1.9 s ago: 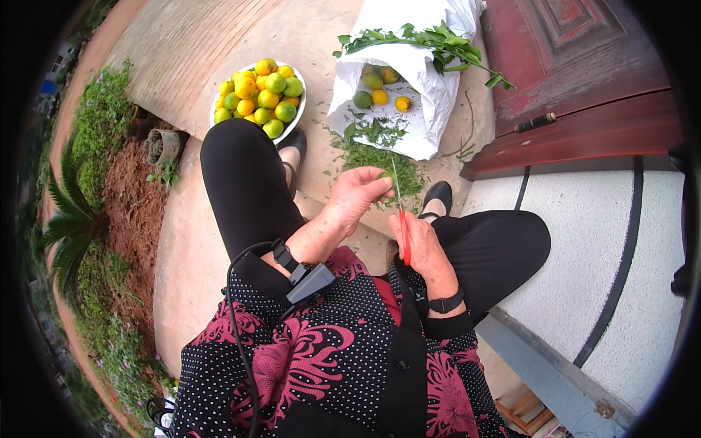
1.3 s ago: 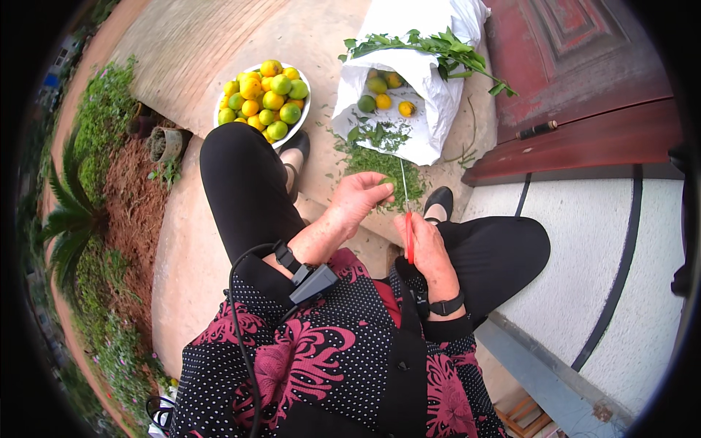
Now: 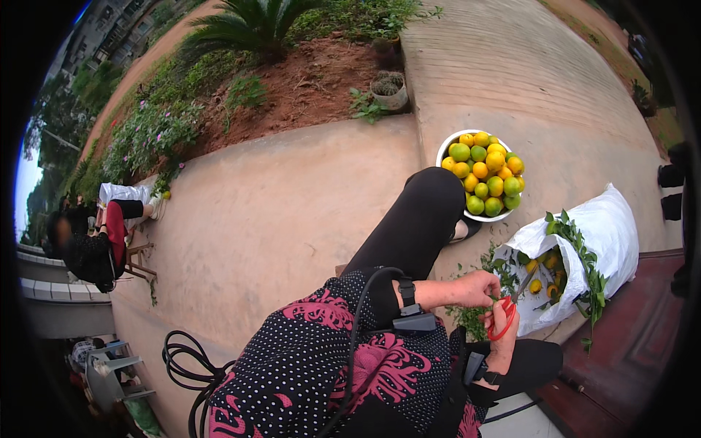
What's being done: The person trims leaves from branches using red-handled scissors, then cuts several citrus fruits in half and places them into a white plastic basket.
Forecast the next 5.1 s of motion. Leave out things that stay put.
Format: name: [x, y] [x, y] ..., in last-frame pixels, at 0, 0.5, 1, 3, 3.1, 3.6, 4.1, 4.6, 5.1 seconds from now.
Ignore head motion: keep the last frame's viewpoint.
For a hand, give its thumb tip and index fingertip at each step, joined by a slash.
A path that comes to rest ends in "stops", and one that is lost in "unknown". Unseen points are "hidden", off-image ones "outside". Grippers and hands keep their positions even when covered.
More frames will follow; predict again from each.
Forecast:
red-handled scissors: [512, 302] [519, 316] [512, 321] [491, 324] [491, 324] [487, 325] [487, 319] stops
small bunch of green leaves: [497, 297] [502, 301] [497, 306] [504, 293] [504, 293] [503, 292] [497, 284] stops
left hand: [489, 304]/[494, 295] [504, 309]/[498, 298] [495, 312]/[501, 301] [504, 301]/[513, 286] [504, 300]/[513, 285] [503, 298]/[512, 282] [497, 292]/[506, 276] stops
right hand: [499, 301]/[495, 304] [506, 309]/[502, 312] [498, 315]/[497, 316] [483, 325]/[474, 333] [484, 325]/[473, 333] [477, 326]/[474, 326] [480, 319]/[470, 328] [484, 318]/[471, 329] [472, 323]/[472, 327]

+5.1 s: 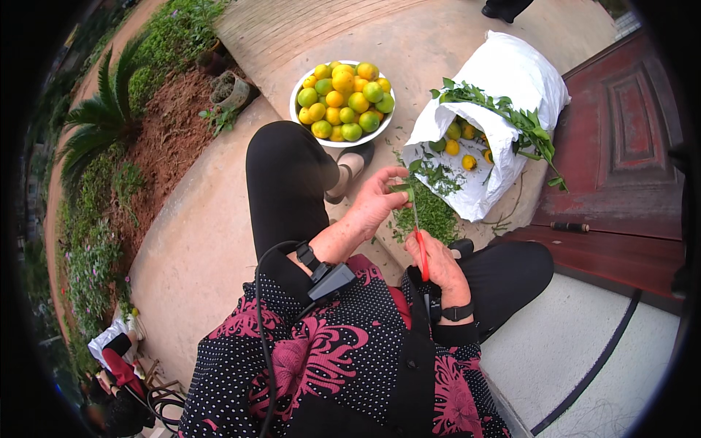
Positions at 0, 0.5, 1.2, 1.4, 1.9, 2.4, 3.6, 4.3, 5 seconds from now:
red-handled scissors: [418, 231] [420, 230] [426, 237] [426, 237] [432, 244] [437, 246] [433, 235] stops
small bunch of green leaves: [402, 187] [402, 189] [410, 191] [413, 194] [421, 206] [428, 211] [431, 204] stops
left hand: [407, 196]/[408, 174] [409, 200]/[409, 178] [414, 200]/[412, 179] [418, 205]/[416, 184] [427, 213]/[425, 198] [428, 212]/[428, 209] stops
right hand: [407, 242]/[415, 244] [410, 235]/[415, 249] [415, 244]/[418, 250] [415, 245]/[420, 251] [424, 246]/[427, 260] [429, 248]/[429, 259] [422, 240]/[428, 249] [426, 240]/[430, 251] [421, 241]/[429, 240]

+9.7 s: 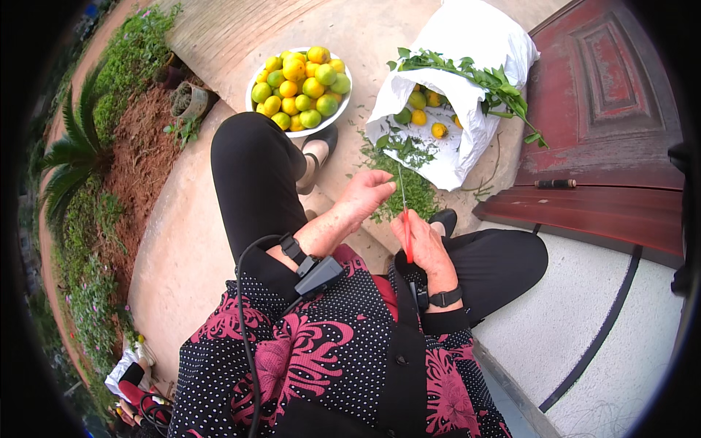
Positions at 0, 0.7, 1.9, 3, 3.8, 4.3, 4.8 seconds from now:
left hand: [394, 185]/[397, 185] [396, 185]/[395, 184] [394, 189]/[395, 186] [394, 181]/[392, 171] stops
right hand: [391, 223]/[403, 223] [397, 223]/[408, 226] [398, 231]/[408, 227] [410, 216]/[401, 239] [403, 216]/[400, 236] [393, 231]/[397, 232] [394, 228]/[398, 237]

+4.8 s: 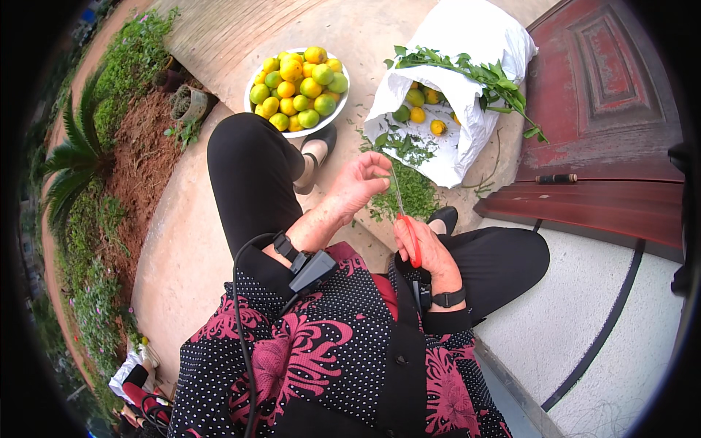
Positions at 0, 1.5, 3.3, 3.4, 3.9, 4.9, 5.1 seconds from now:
red-handled scissors: [402, 215] [402, 210] [406, 208] [407, 208] [416, 205] stops
small bunch of green leaves: [389, 177] [394, 174] [399, 180] [398, 180] [404, 177] [400, 165] [402, 170]
left hand: [388, 184]/[389, 167] [393, 177]/[389, 166] [397, 183]/[400, 183] [398, 184]/[401, 184] [403, 182]/[403, 184] [402, 173]/[403, 176] [400, 176]/[403, 178]
right hand: [393, 226]/[397, 235] [392, 222]/[398, 227] [394, 214]/[398, 223] [397, 212]/[399, 226] [407, 204]/[406, 225] [405, 215]/[403, 214] [400, 216]/[402, 215]

